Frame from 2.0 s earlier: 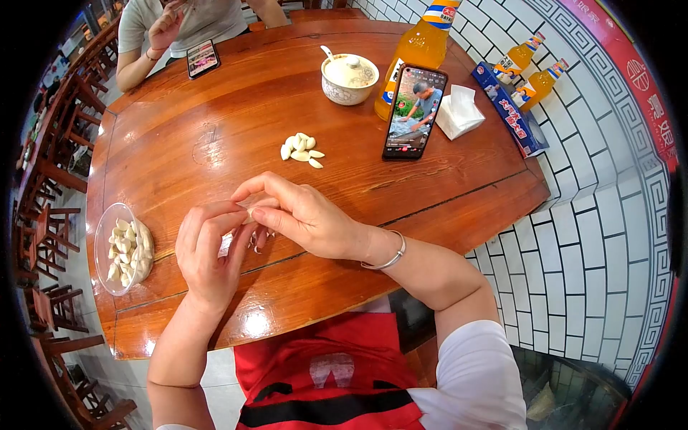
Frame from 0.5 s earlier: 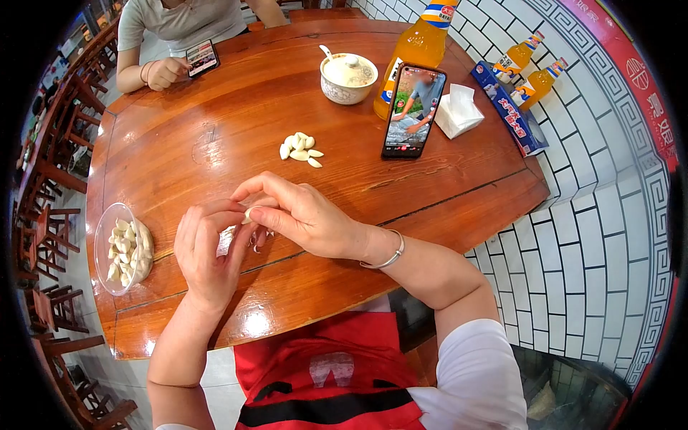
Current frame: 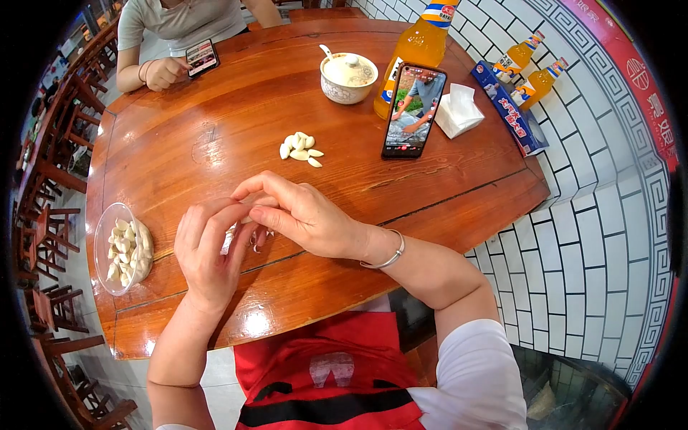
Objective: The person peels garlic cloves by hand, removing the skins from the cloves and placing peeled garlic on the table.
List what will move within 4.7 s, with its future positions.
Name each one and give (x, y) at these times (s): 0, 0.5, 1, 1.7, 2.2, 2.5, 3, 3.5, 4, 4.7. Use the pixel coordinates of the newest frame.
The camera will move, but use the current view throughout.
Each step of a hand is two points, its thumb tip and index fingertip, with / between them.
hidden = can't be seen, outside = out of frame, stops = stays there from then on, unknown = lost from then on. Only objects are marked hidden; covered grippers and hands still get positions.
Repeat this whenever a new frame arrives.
clear plastic bowl of garlic cloves: (124, 249) (124, 249) (124, 249) (124, 249) (124, 249) (124, 249) (124, 249) (117, 248) (226, 223) (243, 193)
left hand: (249, 221)/(242, 208) (244, 221)/(229, 211) (240, 220)/(227, 221) (271, 238)/(261, 221) (270, 237)/(263, 227) (262, 239)/(256, 224) (224, 242)/(201, 216) (138, 278)/(130, 277) (230, 318)/(232, 308) (170, 237)/(158, 221)
right hand: (253, 212)/(238, 200) (249, 218)/(238, 200) (255, 195)/(252, 200) (304, 142)/(307, 139) (296, 146)/(292, 139) (275, 165)/(268, 157) (338, 270)/(333, 254) (337, 270)/(339, 251) (314, 287)/(313, 233) (271, 234)/(276, 178)

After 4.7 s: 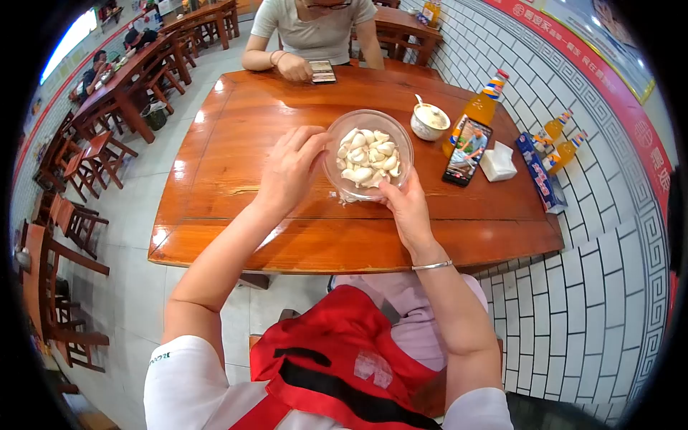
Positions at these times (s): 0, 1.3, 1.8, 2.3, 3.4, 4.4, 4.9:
clear plastic bowl of garlic cloves: (368, 156) (316, 148) (311, 149) (314, 145) (290, 125) stops
slender garlic clove: hidden hidden hidden hidden (334, 132) (354, 227) (359, 208)
left hand: (324, 153)/(329, 138) (306, 139)/(314, 130) (301, 132)/(300, 128) (309, 149)/(312, 138) (326, 128)/(334, 137) (357, 235)/(360, 221) (348, 204)/(358, 200)
right hand: (381, 180)/(390, 155) (332, 149)/(330, 141) (327, 154)/(332, 134) (328, 154)/(333, 131) (340, 143)/(336, 129) (381, 131)/(378, 133) (352, 138)/(351, 140)

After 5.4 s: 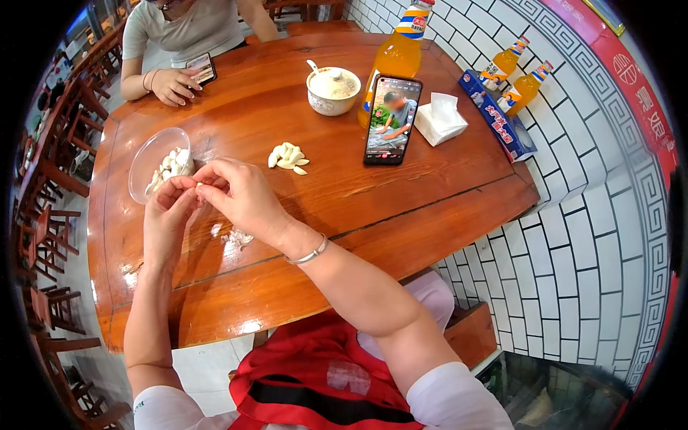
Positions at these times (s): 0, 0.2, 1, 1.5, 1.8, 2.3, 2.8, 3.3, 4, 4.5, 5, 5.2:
left hand: (194, 189)/(196, 185) (190, 186)/(191, 183) (189, 188)/(188, 190) (186, 188)/(186, 194) (188, 189)/(187, 192) (189, 190)/(188, 196) (188, 191)/(189, 197) (191, 197)/(185, 195) (196, 196)/(190, 193) stops

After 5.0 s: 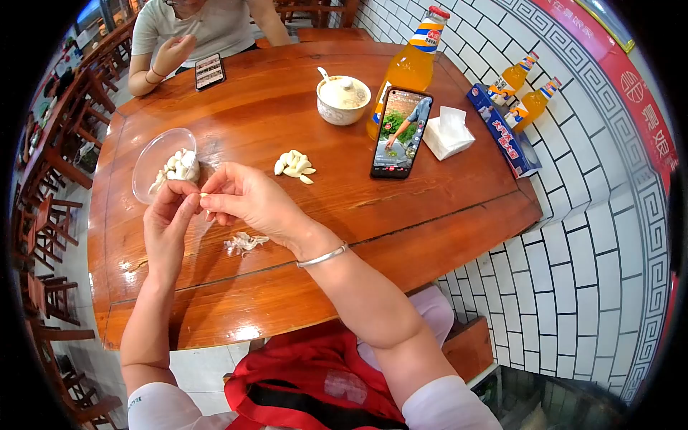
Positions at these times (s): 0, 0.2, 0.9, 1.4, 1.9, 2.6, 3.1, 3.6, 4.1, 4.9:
left hand: (195, 196)/(196, 194) (194, 195)/(197, 193) (201, 202)/(195, 198) (205, 205)/(196, 201) (207, 208)/(198, 206) (200, 208)/(195, 201) stops
right hand: (204, 200)/(207, 194) (203, 201)/(205, 193) (205, 188)/(204, 189) (205, 190)/(213, 195) (205, 191)/(216, 197) (202, 183)/(212, 195) stops

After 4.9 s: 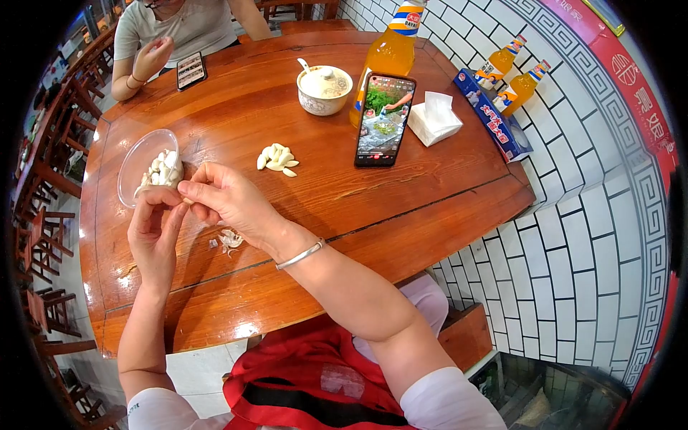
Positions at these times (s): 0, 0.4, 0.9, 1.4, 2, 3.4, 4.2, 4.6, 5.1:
slender garlic clove: (188, 200) (185, 200) (183, 200) (182, 200) (184, 206) hidden (201, 176) (195, 195) (192, 199)
left hand: (182, 206)/(176, 202) (181, 207)/(174, 202) (179, 206)/(174, 205) (177, 206)/(172, 207) (168, 203)/(163, 202) (202, 231)/(195, 227) (195, 214)/(188, 206) (189, 205)/(182, 196) (188, 205)/(181, 198)
right hand: (184, 182)/(190, 194) (181, 184)/(191, 193) (181, 185)/(193, 193) (181, 183)/(189, 193) (181, 192)/(184, 198) (199, 167)/(197, 164) (206, 161)/(196, 152) (192, 180)/(185, 169) (187, 184)/(182, 180)

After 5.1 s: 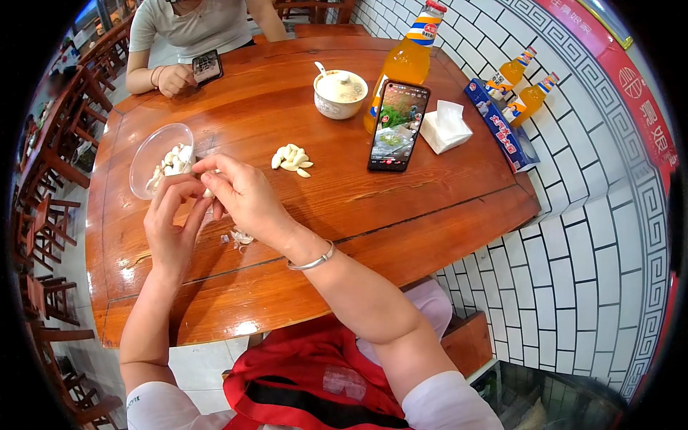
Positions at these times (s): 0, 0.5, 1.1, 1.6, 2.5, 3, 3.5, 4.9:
slender garlic clove: (209, 192) (207, 190) (208, 195) (192, 185) (204, 198) (203, 198) (202, 198) (203, 182)
left hand: (204, 198)/(198, 191) (201, 198)/(195, 192) (200, 204)/(200, 198) (186, 192)/(182, 188) (190, 195)/(184, 193) stops
right hand: (205, 178)/(199, 173) (202, 177)/(204, 181) (203, 176)/(206, 195) (196, 185)/(192, 191) (200, 188)/(199, 189) (199, 187)/(201, 190) (199, 189)/(203, 189) (205, 175)/(199, 177)

